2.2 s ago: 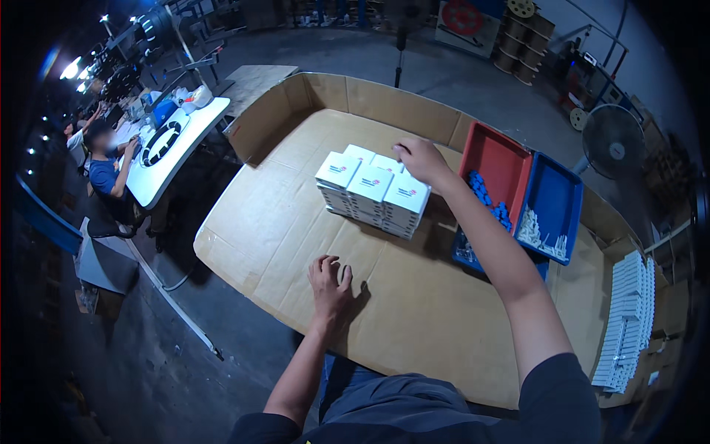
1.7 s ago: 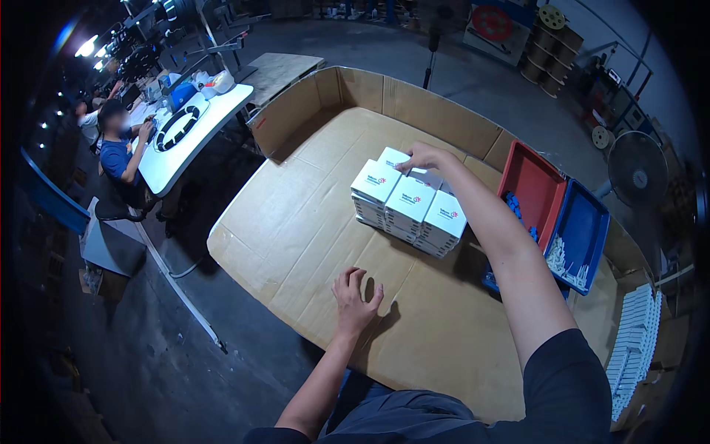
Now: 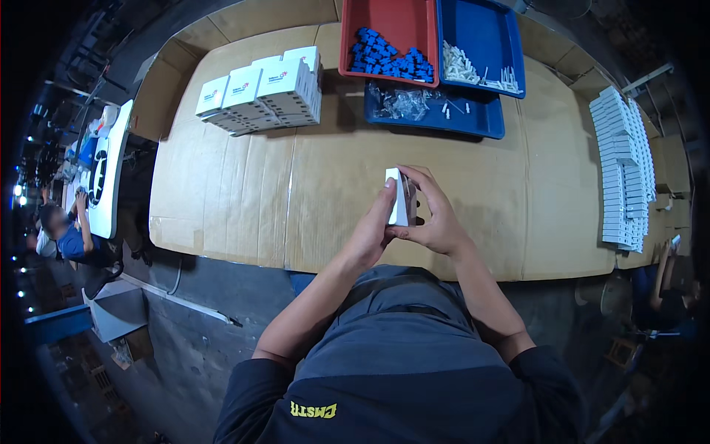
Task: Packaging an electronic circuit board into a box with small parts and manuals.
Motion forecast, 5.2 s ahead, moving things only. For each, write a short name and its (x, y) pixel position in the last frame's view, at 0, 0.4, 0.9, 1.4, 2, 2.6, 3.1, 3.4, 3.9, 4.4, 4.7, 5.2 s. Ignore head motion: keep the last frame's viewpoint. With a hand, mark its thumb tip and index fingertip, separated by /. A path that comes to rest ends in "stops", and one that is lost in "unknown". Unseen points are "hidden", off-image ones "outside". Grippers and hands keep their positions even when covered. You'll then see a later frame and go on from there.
white plastic device housing: (394, 194) (386, 203) (389, 182) (381, 195) (380, 197) (386, 207) (381, 220) (386, 200) (387, 193) (385, 194) stops
flat white square cover: (403, 199) (396, 211) (400, 187) (395, 207) (397, 211) (400, 210) (393, 221) (398, 205) (398, 205) (397, 205) (397, 205) (393, 199)
left hand: (388, 183)/(410, 191) (382, 192)/(407, 203) (393, 202)/(381, 158) (371, 186)/(402, 188) (373, 187)/(404, 188) (371, 187)/(399, 187) (365, 190)/(401, 195) (369, 178)/(404, 185) (378, 185)/(406, 187) (376, 186)/(403, 189) (377, 189)/(402, 189) (380, 191)/(383, 174)
right hand: (390, 235)/(398, 170) (392, 244)/(389, 179) (394, 223)/(397, 167) (384, 231)/(385, 184) (392, 237)/(385, 185) (385, 248)/(388, 179) (382, 257)/(378, 189) (386, 240)/(389, 173) (385, 232)/(394, 171) (391, 229)/(390, 175) (393, 229)/(390, 177) (391, 218)/(394, 173)

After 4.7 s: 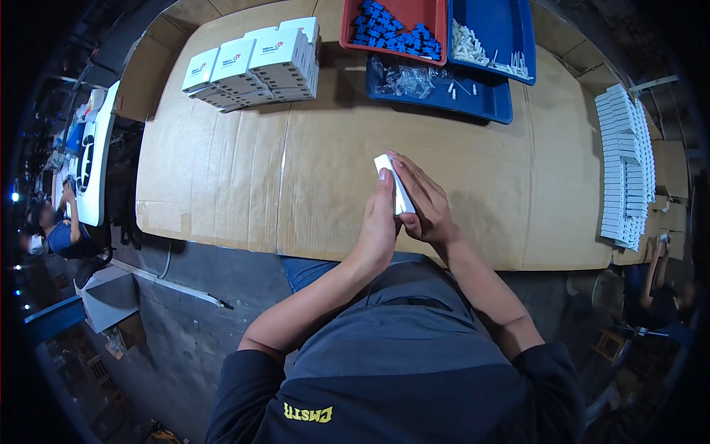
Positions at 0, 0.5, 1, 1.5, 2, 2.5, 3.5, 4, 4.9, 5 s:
white plastic device housing: (390, 179) (387, 173) (383, 175) (388, 170) (382, 180) (384, 180) (371, 167) (399, 190) (378, 167) (378, 167)
flat white square cover: (403, 190) (398, 183) (393, 179) (399, 176) hidden hidden (383, 171) (413, 197) (393, 175) (393, 176)
left hand: (381, 172)/(406, 173) (385, 174)/(386, 154) (384, 185)/(376, 152) (401, 192)/(374, 145) (405, 209)/(366, 141) (406, 206)/(375, 144) (364, 175)/(367, 138) (391, 178)/(421, 181) (373, 165)/(390, 159) (374, 166)/(391, 162)
right hand: (398, 217)/(396, 159) (397, 204)/(400, 155) (398, 203)/(394, 169) (416, 190)/(404, 160) (391, 187)/(383, 163) (398, 184)/(380, 190) (384, 220)/(396, 167) (397, 231)/(413, 164) (400, 199)/(399, 166) (400, 198)/(399, 166)

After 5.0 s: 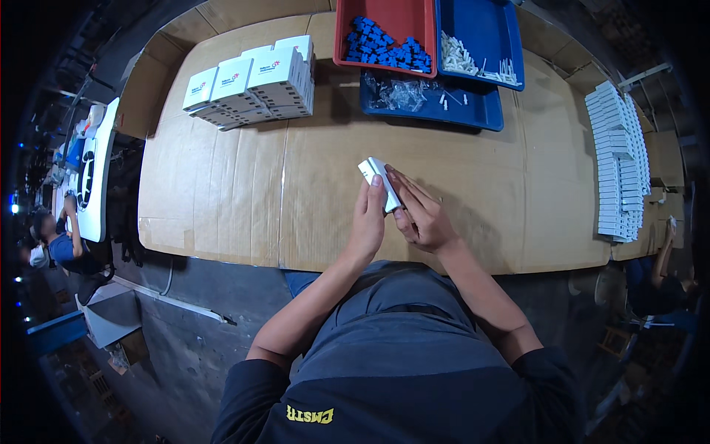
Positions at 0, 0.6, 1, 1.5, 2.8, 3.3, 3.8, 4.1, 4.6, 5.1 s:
white plastic device housing: (375, 180) (373, 187) (377, 186) (379, 199) (376, 194) (380, 192) (389, 194) (381, 189) (380, 198) (378, 203)
flat white square cover: (389, 188) (386, 194) (389, 194) (392, 200) (387, 197) hidden hidden hidden (395, 202) (394, 208)
left hand: (371, 179)/(387, 174) (368, 183)/(389, 189) (375, 190)/(369, 160) (371, 185)/(381, 173) (381, 201)/(379, 170) (398, 210)/(369, 157) (397, 210)/(385, 168) (394, 206)/(376, 161) (365, 179)/(399, 177) (369, 184)/(403, 187)
right hand: (397, 209)/(394, 178) (395, 210)/(390, 181) (404, 204)/(392, 175) (394, 233)/(396, 167) (392, 220)/(389, 181) (386, 197)/(383, 172) (403, 197)/(384, 206) (399, 189)/(381, 188) (380, 231)/(386, 175) (383, 232)/(389, 186)

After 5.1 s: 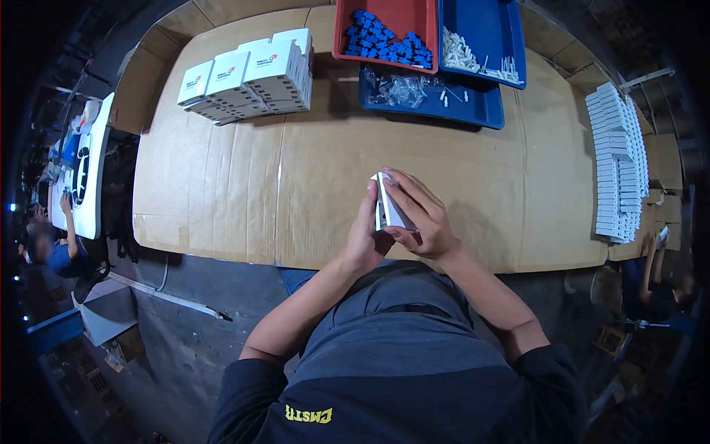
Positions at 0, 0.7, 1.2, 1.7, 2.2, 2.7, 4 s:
white plastic device housing: (379, 203) (374, 174) (377, 184) (387, 163) stops
flat white square cover: (394, 206) (440, 160) (436, 201) (469, 159) stops
small clear plastic bag: hidden hidden hidden hidden (418, 94) (461, 96) (391, 149)
left hand: (368, 181)/(402, 184) (362, 173)/(357, 150) (366, 244)/(370, 213) (391, 222)/(380, 183) (382, 216)/(372, 181) (399, 160)/(399, 148) (364, 146)/(381, 151)
right hand: (382, 231)/(388, 184) (432, 172)/(444, 167) (426, 242)/(429, 222) (441, 148)/(443, 141) (425, 93)/(430, 92) (467, 98)/(469, 96) (441, 136)/(433, 130)

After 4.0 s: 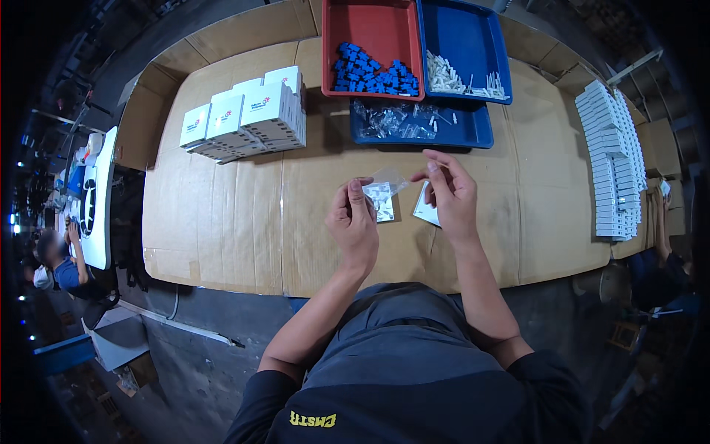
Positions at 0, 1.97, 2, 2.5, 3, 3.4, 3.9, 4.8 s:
small clear plastic bag: (383, 183) (370, 188) (370, 188) (373, 191) (379, 197) (386, 203) (388, 231) (390, 218)
left hand: (356, 183)/(374, 185) (380, 205)/(377, 203) (380, 205)/(375, 203) (364, 187)/(374, 191) (377, 196)/(354, 169) (387, 222)/(387, 191) (382, 208)/(394, 212) (384, 196)/(402, 201)
right hand: (429, 166)/(421, 160) (391, 193)/(387, 187) (391, 193)/(388, 187) (390, 201)/(388, 188) (397, 192)/(393, 185) (396, 201)/(393, 194) (394, 198)/(384, 200) (396, 208)/(392, 211)

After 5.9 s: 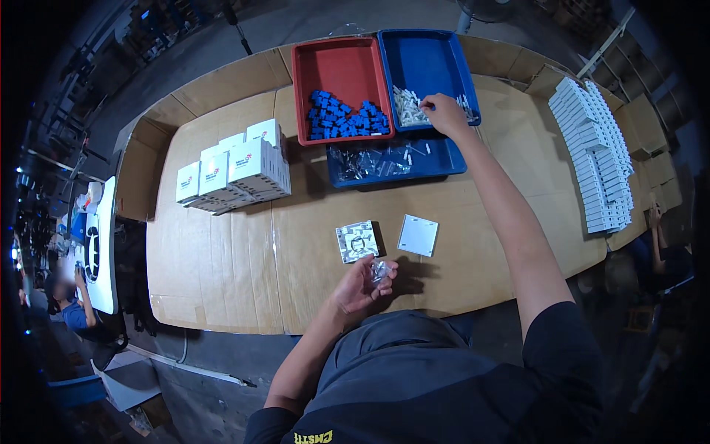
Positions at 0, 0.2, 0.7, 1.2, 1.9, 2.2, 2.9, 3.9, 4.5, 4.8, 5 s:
small white wall plug: hidden (419, 107) (437, 90) (387, 247) (377, 263) hidden hidden hidden hidden hidden hidden
small white wall plug: hidden hidden hidden hidden hidden hidden hidden (439, 93) (390, 254) (387, 264) hidden
right hand: (426, 108)/(425, 106) (418, 111)/(423, 110) (434, 91)/(436, 91) (392, 245)/(390, 241) (376, 265)/(377, 266) (377, 266)/(379, 265) (396, 234)/(397, 236) (429, 91)/(434, 91) (395, 249)/(393, 244) (393, 262)/(391, 258) (391, 265)/(387, 263)

